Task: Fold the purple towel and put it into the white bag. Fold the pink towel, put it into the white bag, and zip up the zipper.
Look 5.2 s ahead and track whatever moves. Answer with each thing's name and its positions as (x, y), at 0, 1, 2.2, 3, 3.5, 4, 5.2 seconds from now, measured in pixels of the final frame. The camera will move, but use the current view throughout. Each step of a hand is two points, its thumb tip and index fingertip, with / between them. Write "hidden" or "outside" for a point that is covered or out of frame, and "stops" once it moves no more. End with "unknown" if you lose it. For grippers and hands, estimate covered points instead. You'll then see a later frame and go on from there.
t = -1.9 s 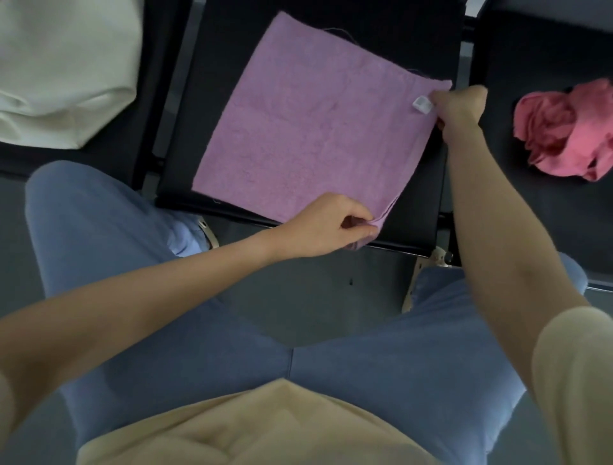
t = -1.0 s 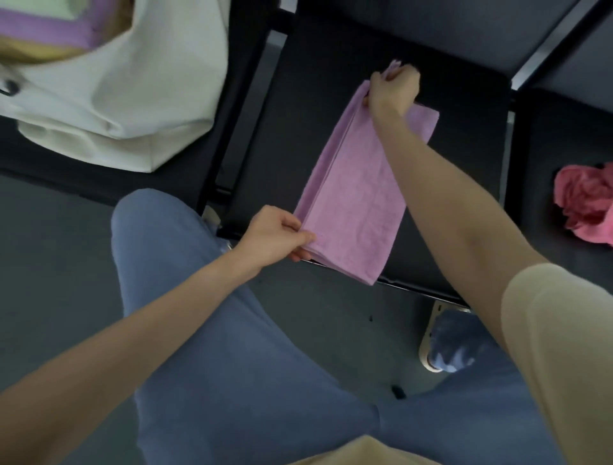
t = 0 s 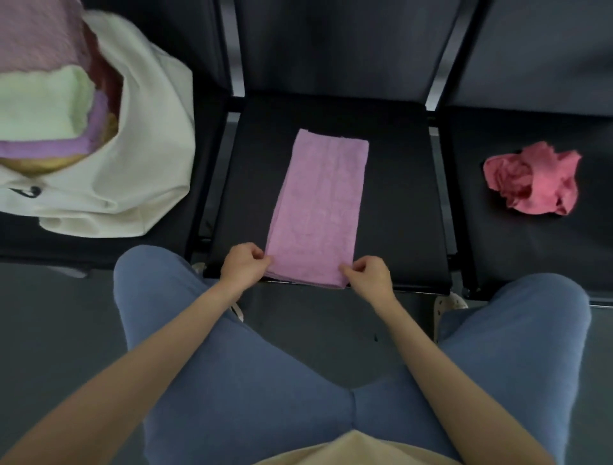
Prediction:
purple towel: (319, 209) (324, 215) (335, 235) (327, 231) (138, 121) (9, 76) (22, 96)
left hand: (271, 258)/(265, 263) (285, 219)/(291, 217) (301, 209)/(300, 200) (307, 224)/(293, 225) (57, 117)/(33, 101) outside (355, 137)/(348, 103)
right hand: (343, 267)/(351, 279) (358, 225)/(361, 224) (374, 214)/(371, 217) (353, 223)/(360, 225) (178, 132)/(162, 123) (40, 84)/(18, 77) (461, 195)/(473, 176)

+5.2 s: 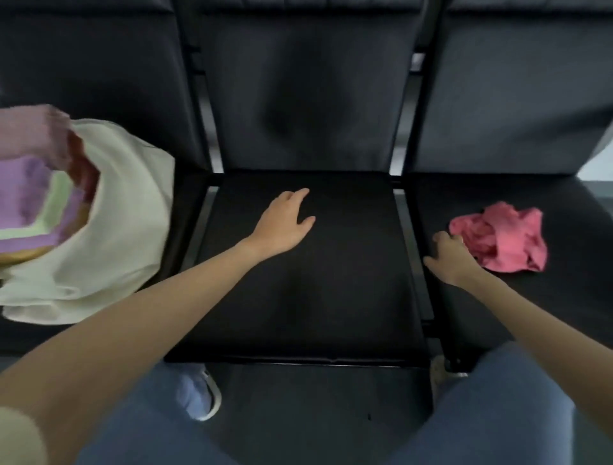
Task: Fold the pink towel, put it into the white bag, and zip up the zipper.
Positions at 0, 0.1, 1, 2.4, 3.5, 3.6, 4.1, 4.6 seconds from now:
pink towel: (502, 238) (502, 238) (477, 263) (338, 275) (303, 305) (303, 306) (301, 306) (294, 309)
left hand: (314, 215)/(306, 185) (354, 222)/(348, 191) (423, 266)/(409, 257) (244, 278)/(241, 285) (248, 308)/(236, 310) (251, 309)/(233, 310) (237, 308)/(235, 312) (264, 265)/(273, 252)
right hand: (428, 261)/(438, 241) (452, 270)/(462, 236) (497, 262)/(497, 257) (369, 307)/(398, 307) (386, 270)/(378, 262) (384, 270)/(376, 264) (380, 275)/(377, 275) (305, 277)/(296, 273)

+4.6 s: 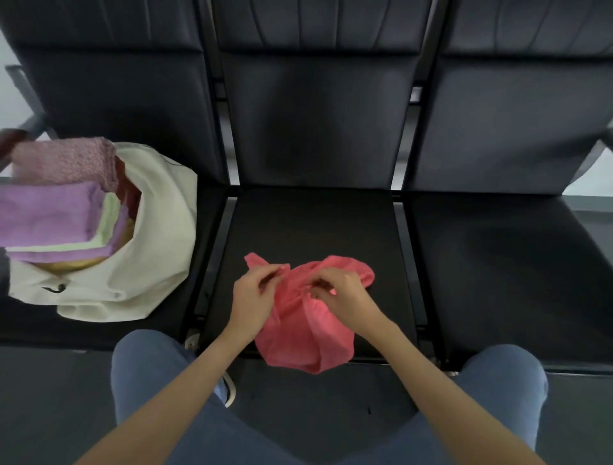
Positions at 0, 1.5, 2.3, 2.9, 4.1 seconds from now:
pink towel: (305, 314) (317, 295) (340, 273) (325, 191) (322, 272)
left hand: (279, 277)/(287, 267) (241, 325)/(245, 324) (197, 183)/(204, 174) (211, 105)/(226, 103) (320, 343)/(323, 321)
right hand: (314, 288)/(306, 285) (387, 255)/(385, 250) (474, 228)/(474, 226) (446, 144)/(449, 139) (383, 335)/(386, 328)

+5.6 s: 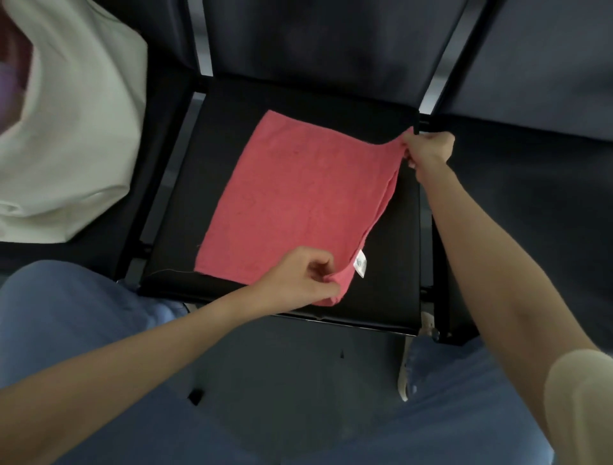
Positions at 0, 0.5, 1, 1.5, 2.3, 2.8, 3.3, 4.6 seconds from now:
pink towel: (299, 206) (262, 199) (253, 202) (263, 202) (261, 218) (266, 212) (267, 215) (271, 253)
left hand: (333, 289)/(326, 289) (217, 254)/(214, 257) (204, 252)/(193, 265) (214, 255)/(195, 265) (207, 232)/(221, 230) (238, 250)/(239, 214) (225, 271)/(221, 278) (247, 249)/(223, 252)
right hand: (402, 136)/(410, 143) (291, 84)/(299, 82) (257, 124)/(261, 126) (271, 271)/(290, 281) (306, 244)/(298, 239) (295, 261)/(294, 230) (306, 276)/(307, 271) (297, 241)/(313, 244)

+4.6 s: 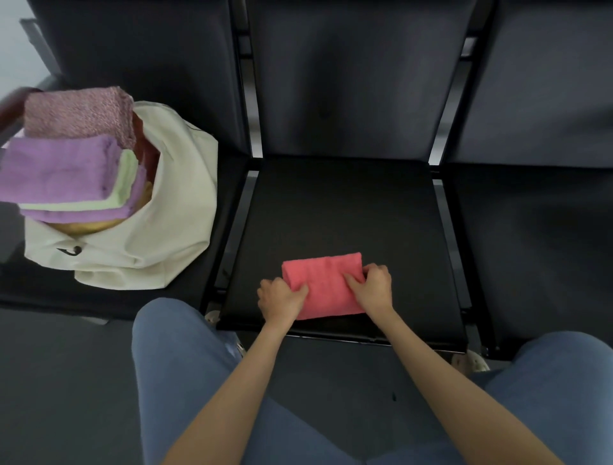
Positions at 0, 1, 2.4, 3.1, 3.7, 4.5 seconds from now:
pink towel: (324, 286) (250, 226) (51, 72) (83, 110) (92, 124) (104, 126)
white bag: (139, 216) (139, 216) (139, 216) (156, 197) (148, 187) (154, 189)
left hand: (305, 283)/(284, 289) (223, 222)/(212, 230) (9, 75)/outside (61, 143)/(66, 132) (48, 118)/(52, 124) (83, 113)/(78, 119)
right hand: (345, 274)/(358, 276) (269, 212)/(284, 211) (91, 71)/(109, 60) (27, 135)/(60, 115) (25, 160)/(78, 128) (54, 170)/(84, 126)

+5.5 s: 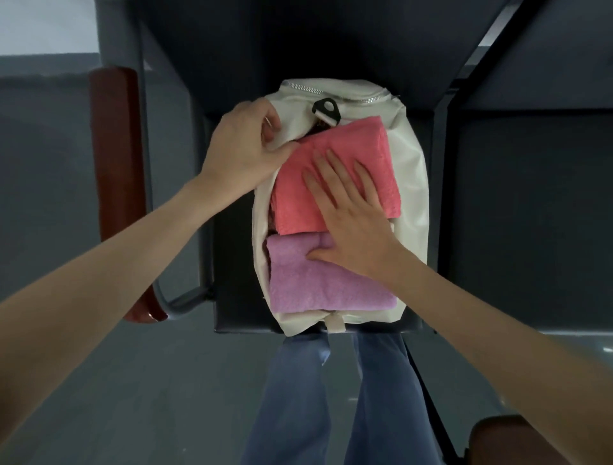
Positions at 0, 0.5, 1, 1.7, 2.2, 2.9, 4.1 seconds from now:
left hand: (295, 143)/(278, 129) (283, 118)/(288, 133) (324, 132)/(307, 138) (279, 146)/(288, 121) (236, 227)/(223, 200) (267, 284)/(261, 281) (356, 276)/(354, 188)
right hand: (310, 253)/(314, 168) (300, 248)/(304, 171) (302, 246)/(309, 171) (301, 244)/(307, 169) (308, 239)/(307, 168) (273, 262)/(287, 184) (421, 200)/(417, 211)

